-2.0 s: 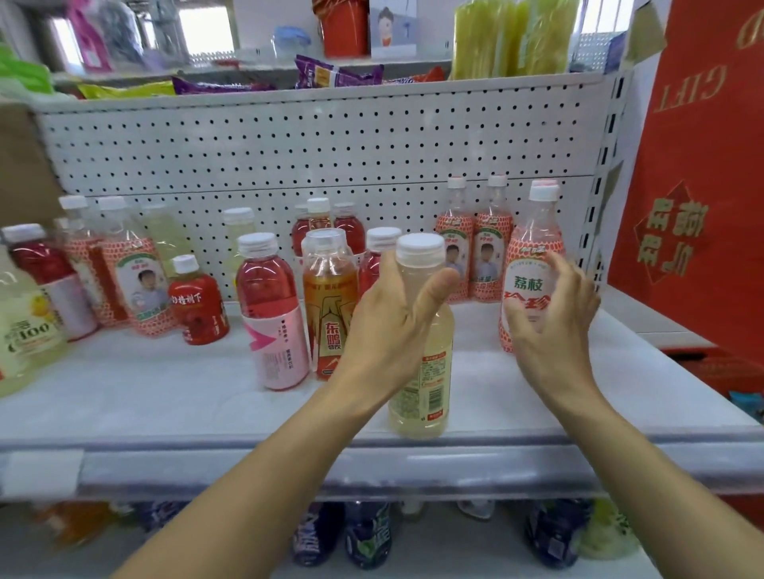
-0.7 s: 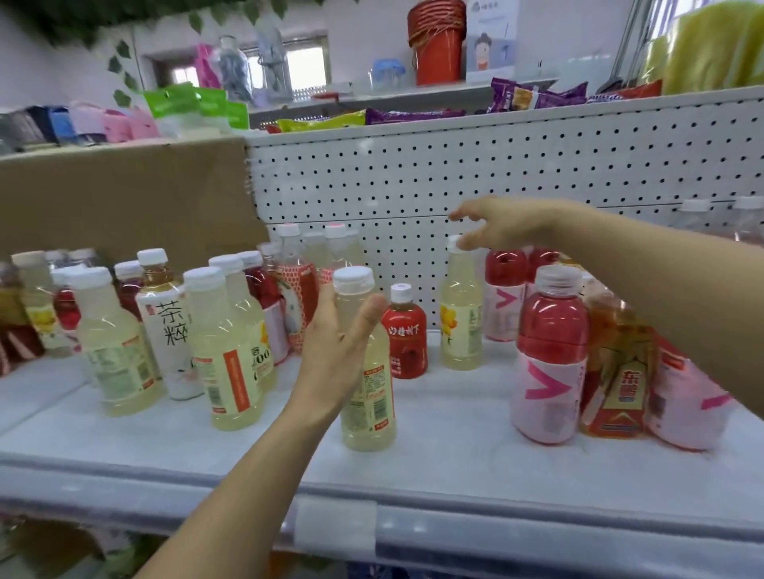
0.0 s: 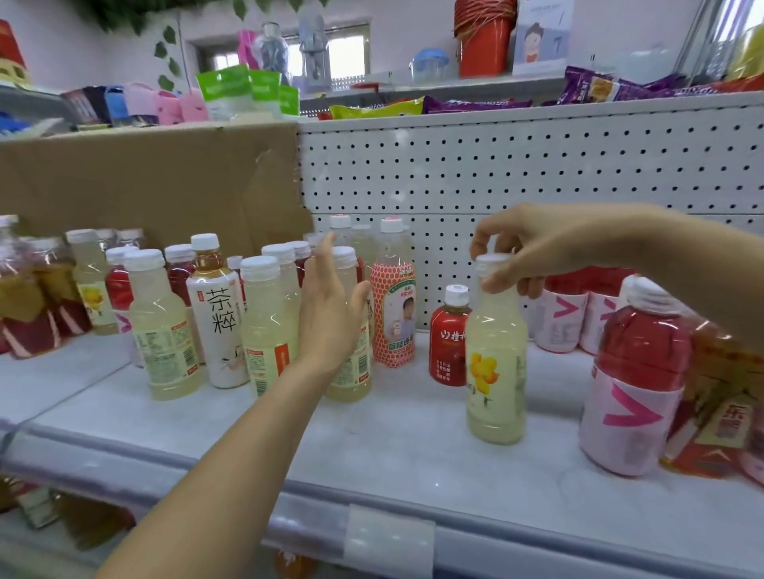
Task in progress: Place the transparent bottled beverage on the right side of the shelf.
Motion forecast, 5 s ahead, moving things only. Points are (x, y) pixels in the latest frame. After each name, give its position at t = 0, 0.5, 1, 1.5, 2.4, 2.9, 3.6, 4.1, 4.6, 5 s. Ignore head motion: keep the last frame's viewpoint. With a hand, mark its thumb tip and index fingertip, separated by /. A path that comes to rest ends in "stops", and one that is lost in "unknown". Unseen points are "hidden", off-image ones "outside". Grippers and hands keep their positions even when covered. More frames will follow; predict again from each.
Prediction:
pale yellow drink bottle: (495, 358) (410, 343) (399, 339) stops
clear lychee soda bottle with red patterned label: (343, 239) (343, 239) (343, 239) (324, 272) (431, 147) (525, 274) outside outside outside outside
clear lychee soda bottle with red patterned label: (393, 301) (393, 301) (393, 301) (390, 288) (503, 181) (632, 298) outside outside outside outside
left hand: (368, 282)/(332, 234) (350, 271)/(337, 236) (344, 191)/(339, 180) (352, 236)/(342, 238) (455, 55)/(443, 48) (599, 67)/(545, 80) outside outside outside outside
right hand: (481, 286)/(476, 263) (395, 282)/(393, 254) (382, 207)/(402, 193) (374, 244)/(381, 242) (503, 76)/(502, 79) (665, 113)/(645, 148) outside outside outside outside

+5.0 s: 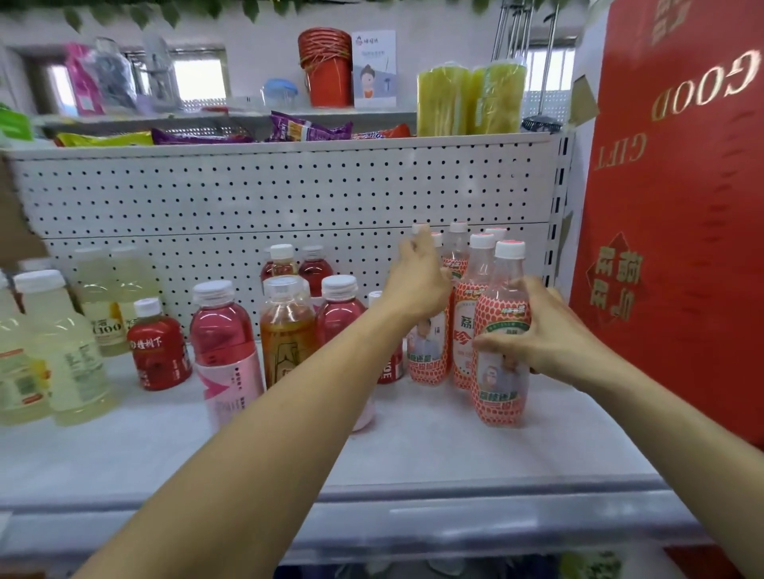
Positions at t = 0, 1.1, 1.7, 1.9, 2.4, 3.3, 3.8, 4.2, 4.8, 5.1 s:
clear lychee soda bottle with red patterned label: (427, 325) (394, 307) stops
clear lychee soda bottle with red patterned label: (503, 344) (457, 335) stops
red drink bottle with pink V label: (226, 356) (221, 360) (206, 333) (223, 317) (196, 310) stops
red drink bottle with pink V label: (341, 328) (343, 354) (327, 371) (321, 371) (305, 365) (252, 344) (228, 304) stops
tea bottle with white label: (281, 265) (281, 265) (281, 265) (281, 265) (278, 320) (148, 351) (147, 351) (143, 351) (135, 359) (98, 369)
small red juice bottle: (389, 356) (389, 356) (389, 356) (389, 356) (389, 356) (389, 356) (389, 356) (381, 346) (271, 383) (238, 388)
left hand: (442, 267)/(426, 223) (256, 371)/(230, 337) (240, 338)/(220, 325) (246, 333)/(231, 303) (289, 256)/(300, 264) (143, 277)/(166, 287) (141, 279)/(166, 284) (151, 294)/(112, 262) (164, 348)/(126, 316) (127, 360)/(88, 328)
right hand: (469, 340)/(501, 285) (298, 355)/(346, 321) (291, 368)/(340, 338) (290, 370)/(339, 334) (294, 368)/(335, 330) (245, 344)/(297, 323) (280, 325)/(303, 296) (361, 308)/(378, 289) (254, 341)/(272, 318) (205, 334)/(255, 300)

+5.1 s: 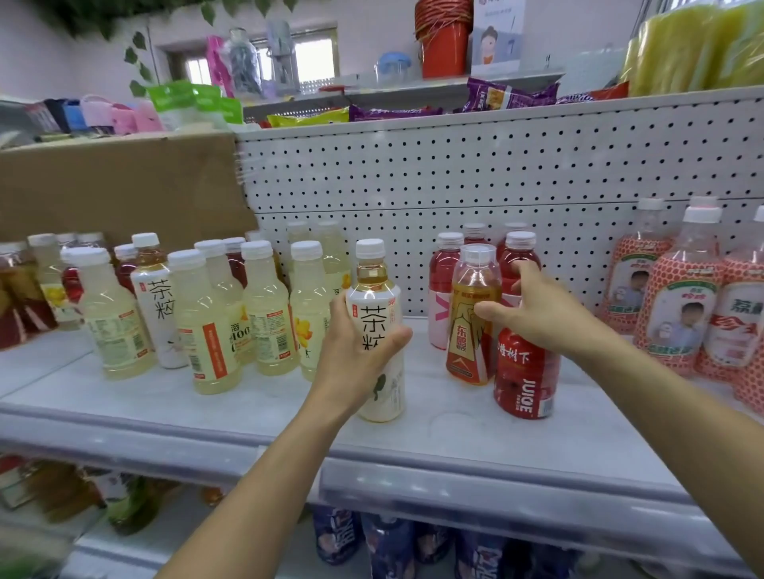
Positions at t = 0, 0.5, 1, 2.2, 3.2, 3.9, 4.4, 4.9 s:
tea bottle with white label: (376, 334) (371, 335) (328, 347) outside outside outside outside outside
amber energy drink bottle: (474, 316) (460, 320) (416, 349) outside outside outside stops
left hand: (408, 328)/(367, 295) (404, 331)/(366, 292) (363, 335)/(328, 307) outside outside outside outside outside
right hand: (470, 308)/(502, 277) (428, 312)/(462, 291) (388, 326)/(417, 298) outside outside outside outside outside

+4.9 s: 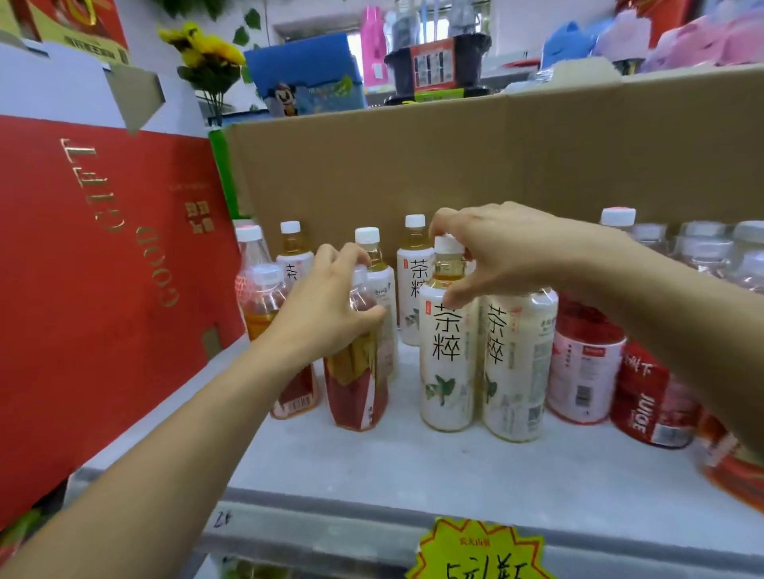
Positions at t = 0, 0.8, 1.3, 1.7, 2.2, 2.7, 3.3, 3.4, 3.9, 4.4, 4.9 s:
tea bottle with white label: (448, 344) (448, 303) stops
tea bottle with white label: (517, 352) (512, 345) (453, 348) (434, 342) (412, 333) (417, 314) stops
tea bottle with white label: (377, 298) (398, 304) (393, 311) (384, 274) stops
tea bottle with white label: hidden (471, 325) (471, 325) (471, 325) (482, 317) (493, 311) stops
amber energy drink bottle: (277, 340) (277, 340) (277, 340) (277, 340) (277, 340) (277, 340) (285, 355) (291, 362) (462, 379) outside (739, 422)
amber energy drink bottle: (355, 358) (355, 358) (355, 358) (355, 358) (355, 358) (355, 358) (359, 363) (375, 366) (597, 382) outside outside
left hand: (388, 304)/(370, 259) (410, 248)/(408, 231) (409, 263)/(408, 241) (456, 283)/(447, 205) (430, 289)/(440, 233) (265, 260)/(264, 243) (305, 346)/(287, 297) (317, 345)/(289, 299) (523, 363)/(458, 300) outside outside/(753, 353)
right hand: (437, 302)/(431, 236) (481, 259)/(494, 238) (425, 265)/(447, 262) (469, 214)/(484, 187) (478, 259)/(480, 223) (297, 341)/(333, 264) (311, 372)/(353, 325) (328, 374)/(368, 328) (563, 408)/(605, 340) outside outside

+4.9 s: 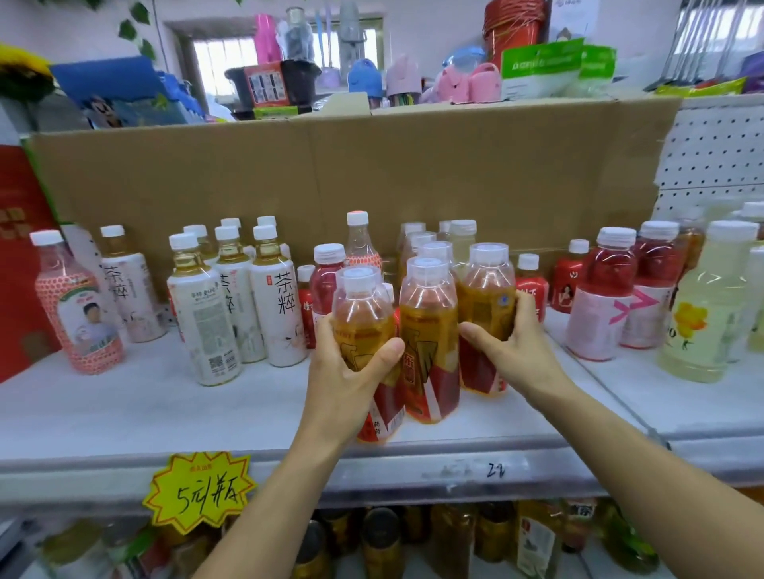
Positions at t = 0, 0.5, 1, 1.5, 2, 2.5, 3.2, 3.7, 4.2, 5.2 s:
amber energy drink bottle: (368, 356) (380, 345) stops
clear lychee soda bottle with red patterned label: (75, 308) (75, 308) (75, 308) (75, 308) (79, 303) (56, 305) (49, 341) (102, 335) (260, 340) (463, 298)
tea bottle with white label: (129, 289) (129, 289) (129, 289) (129, 289) (129, 289) (127, 286) (100, 350) (224, 327) (229, 347) (229, 347)
left hand: (402, 342)/(364, 308) (419, 327)/(361, 294) (355, 315)/(348, 302) (140, 326)/(132, 305) (108, 307)/(66, 283) (84, 311)/(39, 285) (72, 337)/(50, 300) (119, 343)/(115, 295) (279, 351)/(273, 294) (375, 233)/(369, 240)
right hand: (462, 325)/(492, 296) (478, 326)/(501, 291) (447, 228)/(470, 184) (143, 314)/(138, 295) (97, 295)/(123, 272) (100, 285)/(137, 270) (73, 355)/(100, 315) (213, 333)/(236, 293) (224, 392)/(265, 339) (438, 321)/(461, 293)

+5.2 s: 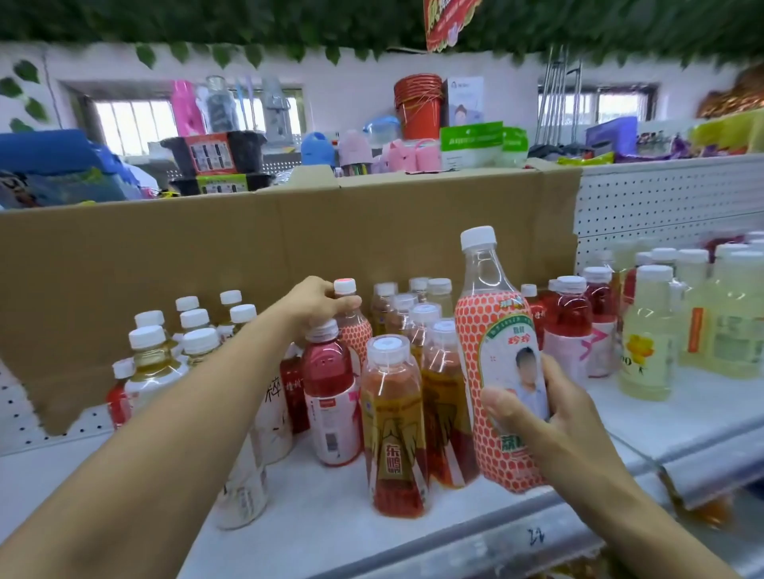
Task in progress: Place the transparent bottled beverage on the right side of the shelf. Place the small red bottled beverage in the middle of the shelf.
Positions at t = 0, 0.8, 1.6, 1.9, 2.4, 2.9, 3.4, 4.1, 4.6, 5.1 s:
clear lychee soda bottle with red patterned label: (501, 370) (575, 326) outside outside outside outside outside outside outside outside
clear lychee soda bottle with red patterned label: (353, 337) (418, 202) (730, 381) outside outside outside outside outside outside outside
left hand: (361, 301)/(353, 307) (412, 89)/(405, 110) (729, 246)/(715, 274) outside outside outside outside outside outside outside
right hand: (498, 402)/(491, 363) (545, 355)/(544, 321) outside outside outside outside outside outside outside outside

